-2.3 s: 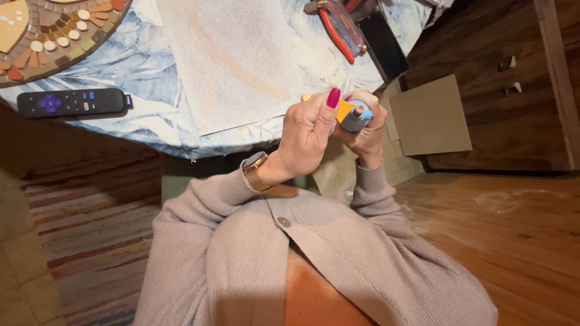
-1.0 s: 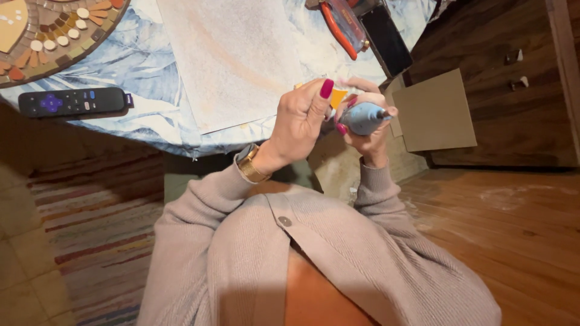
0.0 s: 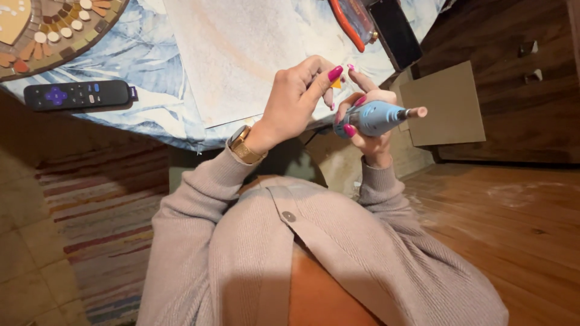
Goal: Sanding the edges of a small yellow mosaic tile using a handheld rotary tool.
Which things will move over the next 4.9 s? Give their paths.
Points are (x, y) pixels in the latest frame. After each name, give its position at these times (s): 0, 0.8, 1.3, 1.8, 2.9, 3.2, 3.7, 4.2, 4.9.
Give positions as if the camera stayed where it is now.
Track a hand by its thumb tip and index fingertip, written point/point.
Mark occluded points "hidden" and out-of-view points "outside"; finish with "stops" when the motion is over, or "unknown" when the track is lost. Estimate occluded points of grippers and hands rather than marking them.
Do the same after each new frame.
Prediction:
blue rotary tool: (374, 119) (368, 126) (361, 127) (371, 111) (358, 104) stops
left hand: (334, 72)/(339, 81) (329, 74)/(329, 81) (331, 74)/(333, 86) (329, 69)/(334, 82) (332, 67)/(347, 93) stops
right hand: (345, 130)/(366, 103) (341, 137)/(340, 94) (334, 144)/(348, 112) (343, 119)/(368, 93) (338, 108)/(358, 82) (338, 108)/(357, 83) stops

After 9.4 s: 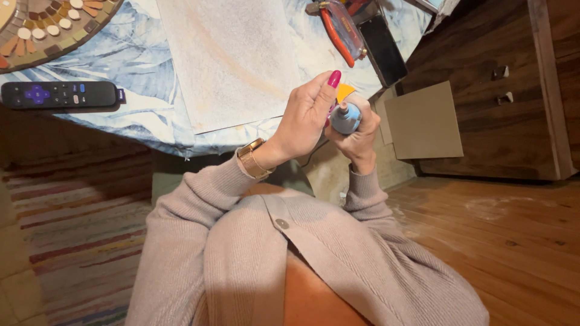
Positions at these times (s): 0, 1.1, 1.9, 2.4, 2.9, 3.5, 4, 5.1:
left hand: (332, 77)/(350, 96) (332, 77)/(349, 96) (333, 77)/(347, 102) (333, 77)/(347, 99) (335, 79)/(348, 103) (339, 80)/(343, 109) (337, 80)/(345, 106) (338, 79)/(347, 107)

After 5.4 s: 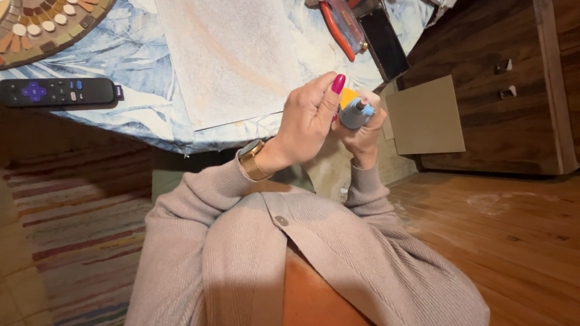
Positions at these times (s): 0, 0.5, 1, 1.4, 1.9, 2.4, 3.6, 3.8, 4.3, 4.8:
left hand: (337, 78)/(340, 108) (338, 82)/(335, 109) (339, 84)/(340, 116) (340, 82)/(342, 115) (339, 84)/(340, 114) (339, 84)/(340, 114) (339, 81)/(344, 109) (340, 82)/(344, 110) (339, 82)/(348, 111) (336, 75)/(350, 97)

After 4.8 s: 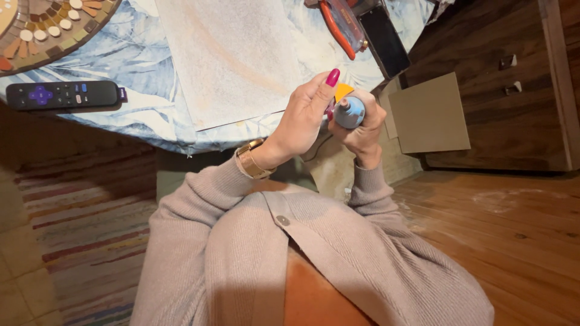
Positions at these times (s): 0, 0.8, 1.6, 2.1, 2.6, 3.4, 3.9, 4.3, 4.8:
blue rotary tool: (349, 111) (355, 108) (361, 108) (352, 111) (352, 111) (350, 111) (347, 115) stops
left hand: (333, 74)/(348, 96) (333, 73)/(343, 98) (329, 80)/(329, 106) (329, 82)/(334, 111) (330, 83)/(336, 113) (331, 81)/(337, 111) (334, 80)/(340, 108) (334, 80)/(339, 111) (334, 80)/(338, 112)
right hand: (325, 115)/(346, 95) (336, 108)/(355, 90) (337, 110)/(356, 96) (331, 114)/(349, 96) (334, 114)/(350, 94) (330, 113)/(349, 96) (322, 119)/(344, 98) (321, 119)/(344, 99) (332, 115)/(343, 99)

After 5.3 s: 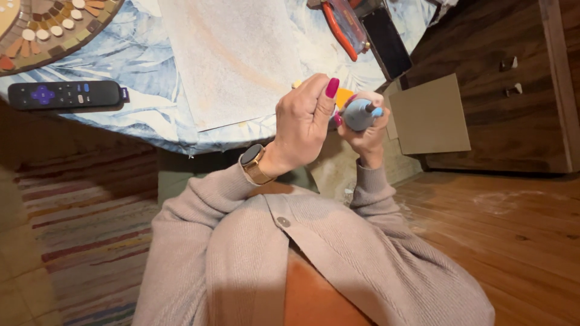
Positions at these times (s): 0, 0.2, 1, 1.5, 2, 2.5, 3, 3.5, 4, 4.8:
small yellow mosaic tile: (343, 96) (343, 98) (347, 102) (343, 88) (341, 81) (338, 80) (340, 88) (361, 113) (361, 115) (360, 120)
blue rotary tool: (360, 114) (357, 114) (351, 115) (369, 106) (368, 107) (374, 103) (388, 89) (387, 82) stops
left hand: (334, 84)/(329, 109) (334, 85)/(331, 110) (336, 88)/(337, 119) (334, 82)/(338, 102) (334, 89)/(346, 92) (337, 90)/(345, 91) (334, 101)/(343, 93) (352, 121)/(365, 120) (355, 122)/(361, 132) (353, 128)/(359, 138)
right hand: (333, 117)/(349, 104) (333, 119)/(353, 101) (325, 119)/(344, 97) (340, 107)/(354, 102) (337, 106)/(350, 105) (344, 107)/(355, 105) (361, 95)/(377, 75) (394, 90)/(378, 56) (364, 114)/(408, 40) (370, 118)/(414, 44)

